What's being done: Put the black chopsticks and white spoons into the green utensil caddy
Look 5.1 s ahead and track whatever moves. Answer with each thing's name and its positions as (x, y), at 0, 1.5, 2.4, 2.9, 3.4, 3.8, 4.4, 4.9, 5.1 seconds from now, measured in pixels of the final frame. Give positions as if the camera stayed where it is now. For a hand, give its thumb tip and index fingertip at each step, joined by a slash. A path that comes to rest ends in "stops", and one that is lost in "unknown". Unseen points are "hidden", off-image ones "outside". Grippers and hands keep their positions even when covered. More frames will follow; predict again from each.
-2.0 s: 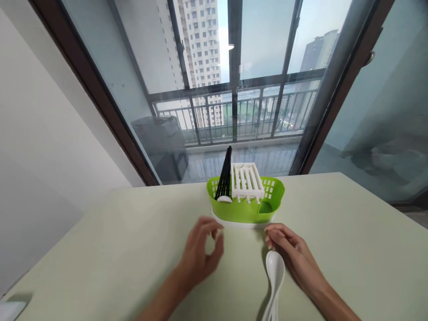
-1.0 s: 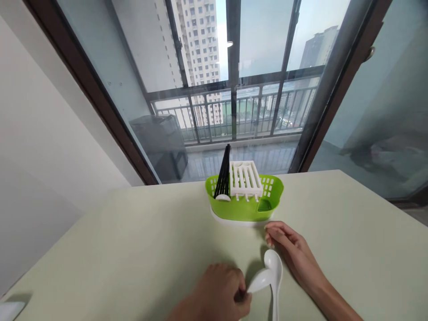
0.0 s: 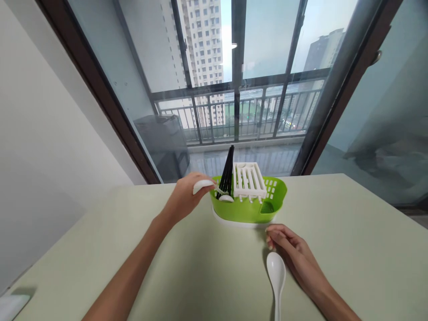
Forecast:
green utensil caddy: (248, 202) (248, 202) (248, 202) (248, 202) (248, 202) (248, 202) (247, 202) (259, 197) (272, 194)
bunch of black chopsticks: (227, 175) (227, 175) (227, 175) (227, 175) (227, 175) (227, 175) (228, 176) (242, 170) (255, 167)
white spoon: (210, 185) (214, 195) (214, 195) (214, 195) (214, 195) (214, 195) (217, 196) (241, 195) (255, 190)
white spoon: (278, 287) (280, 286) (163, 169) (209, 180) (209, 184) (207, 187) (208, 188) (230, 188) (244, 184)
white spoon: (227, 199) (227, 199) (227, 199) (227, 199) (227, 199) (227, 199) (230, 200) (255, 198) (271, 194)
left hand: (214, 184)/(216, 186) (286, 280)/(271, 266) (154, 160)/(156, 172) (208, 180)/(211, 181) (210, 186)/(214, 185) (208, 189)/(213, 182) (188, 219)/(193, 214) (191, 225)/(195, 223) (192, 225)/(196, 223)
right hand: (273, 232)/(266, 233) (279, 228)/(275, 227) (279, 228)/(274, 228) (279, 228)/(274, 228) (279, 228)/(274, 228) (280, 229)/(275, 229) (273, 230)/(277, 208) (286, 218)/(288, 200) (298, 214)/(301, 197)

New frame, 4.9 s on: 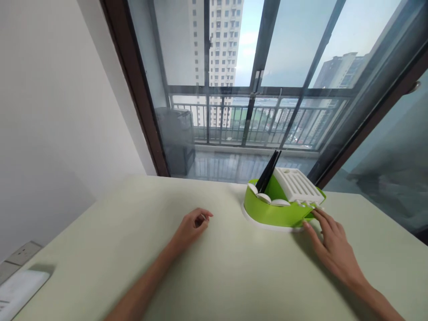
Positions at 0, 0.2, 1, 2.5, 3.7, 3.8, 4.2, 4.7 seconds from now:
green utensil caddy: (284, 202) (294, 202) (324, 199) stops
bunch of black chopsticks: (267, 174) (279, 172) (311, 168) stops
white spoon: (264, 198) (277, 196) (309, 190) stops
white spoon: (253, 189) (265, 188) (296, 181) stops
white spoon: (280, 202) (294, 201) (327, 196) stops
right hand: (306, 227)/(308, 210) (317, 225)/(319, 209) (345, 232)/(350, 222) (275, 228)/(273, 236) (275, 229)/(272, 232) (275, 229)/(272, 232) (294, 224)/(295, 220) (341, 226)/(354, 221)

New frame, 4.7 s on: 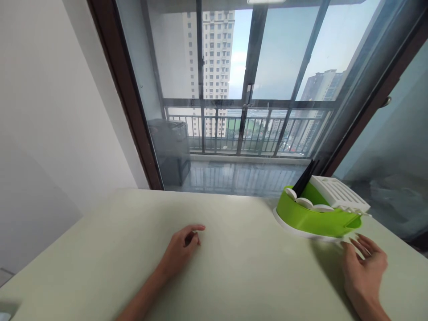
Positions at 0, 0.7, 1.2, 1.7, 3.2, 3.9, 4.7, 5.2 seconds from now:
green utensil caddy: (320, 211) (320, 212) (313, 211) (307, 210) (258, 220) (249, 225) (255, 224) (255, 224)
bunch of black chopsticks: (304, 178) (304, 179) (298, 179) (292, 178) (237, 191) (227, 195) (228, 193) (231, 191)
white spoon: (304, 202) (304, 203) (297, 201) (289, 199) (228, 211) (217, 218) (221, 219) (221, 219)
white spoon: (291, 193) (290, 193) (284, 192) (277, 190) (219, 202) (209, 208) (213, 208) (213, 208)
white spoon: (323, 208) (323, 208) (315, 206) (307, 205) (242, 217) (232, 224) (237, 225) (237, 225)
left hand: (198, 235)/(204, 230) (198, 236)/(204, 232) (197, 236)/(203, 236) (197, 237)/(204, 238) (197, 236)/(203, 237) (190, 219)/(193, 218) (242, 171)/(230, 165) (242, 167)/(241, 180)
right hand: (340, 240)/(353, 234) (328, 238)/(346, 225) unknown

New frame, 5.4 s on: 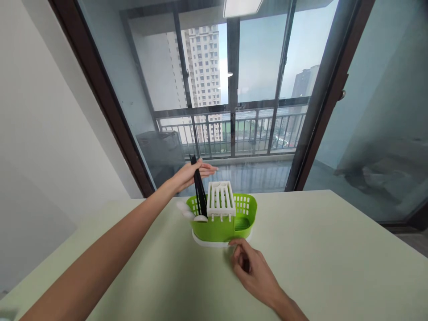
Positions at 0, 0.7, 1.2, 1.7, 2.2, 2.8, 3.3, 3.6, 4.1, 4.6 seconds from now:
bunch of black chopsticks: (199, 187) (109, 255) outside outside outside stops
white spoon: (201, 218) (201, 218) (201, 218) (201, 218) (201, 218) (201, 218) (205, 216) (205, 217) (201, 212) (199, 209)
left hand: (204, 159)/(210, 168) (137, 210)/(129, 209) (133, 250)/(130, 258) (132, 268)/(134, 252) (138, 269)/(134, 242) (207, 246)/(185, 186) (214, 224)/(207, 215) (214, 226)/(205, 216) (209, 220)/(201, 210) (206, 214)/(198, 208)
right hand: (236, 264)/(229, 250) (238, 262)/(234, 252) (241, 264)/(238, 255) (243, 267)/(241, 256) (243, 266)/(242, 252) (239, 263)/(238, 249) (237, 264)/(234, 248) stops

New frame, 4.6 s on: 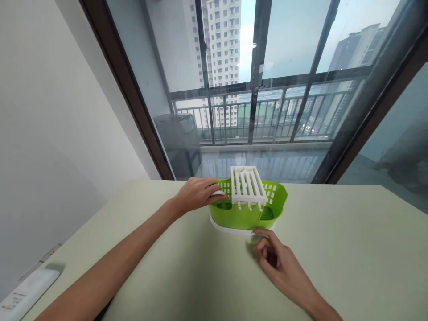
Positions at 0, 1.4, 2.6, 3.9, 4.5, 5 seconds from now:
white spoon: hidden (186, 178) (140, 298) (137, 297) (137, 293) (137, 293)
white spoon: hidden (180, 181) (139, 303) (137, 301) (138, 297) (138, 297)
white spoon: (218, 193) (190, 168) (156, 293) (151, 290) stops
left hand: (226, 198)/(217, 192) (179, 152)/(178, 171) (171, 254)/(147, 256) (168, 253)/(162, 249) (170, 217)/(171, 205) (273, 215)/(268, 186)

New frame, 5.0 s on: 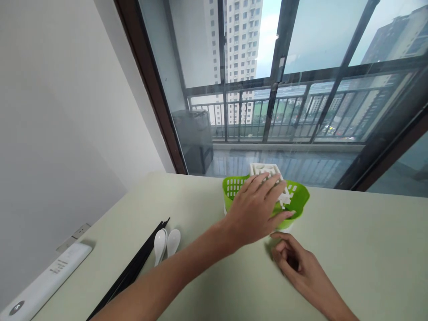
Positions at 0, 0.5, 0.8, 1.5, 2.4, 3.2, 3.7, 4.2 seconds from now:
green utensil caddy: (265, 201) (210, 191) (187, 190) (181, 191) stops
left hand: (296, 214)/(292, 185) (211, 185)/(214, 175) (183, 179)/(186, 176) (254, 285)/(244, 296) (255, 299)/(246, 295) (257, 305)/(247, 298) (254, 304)/(247, 299) (252, 307)/(246, 300)
right hand: (274, 252)/(271, 242) (275, 250)/(272, 241) (275, 251)/(272, 241) (274, 251)/(271, 245) (276, 260)/(274, 257) (277, 260)/(274, 258) (276, 258)/(273, 256) (275, 256)/(272, 255)

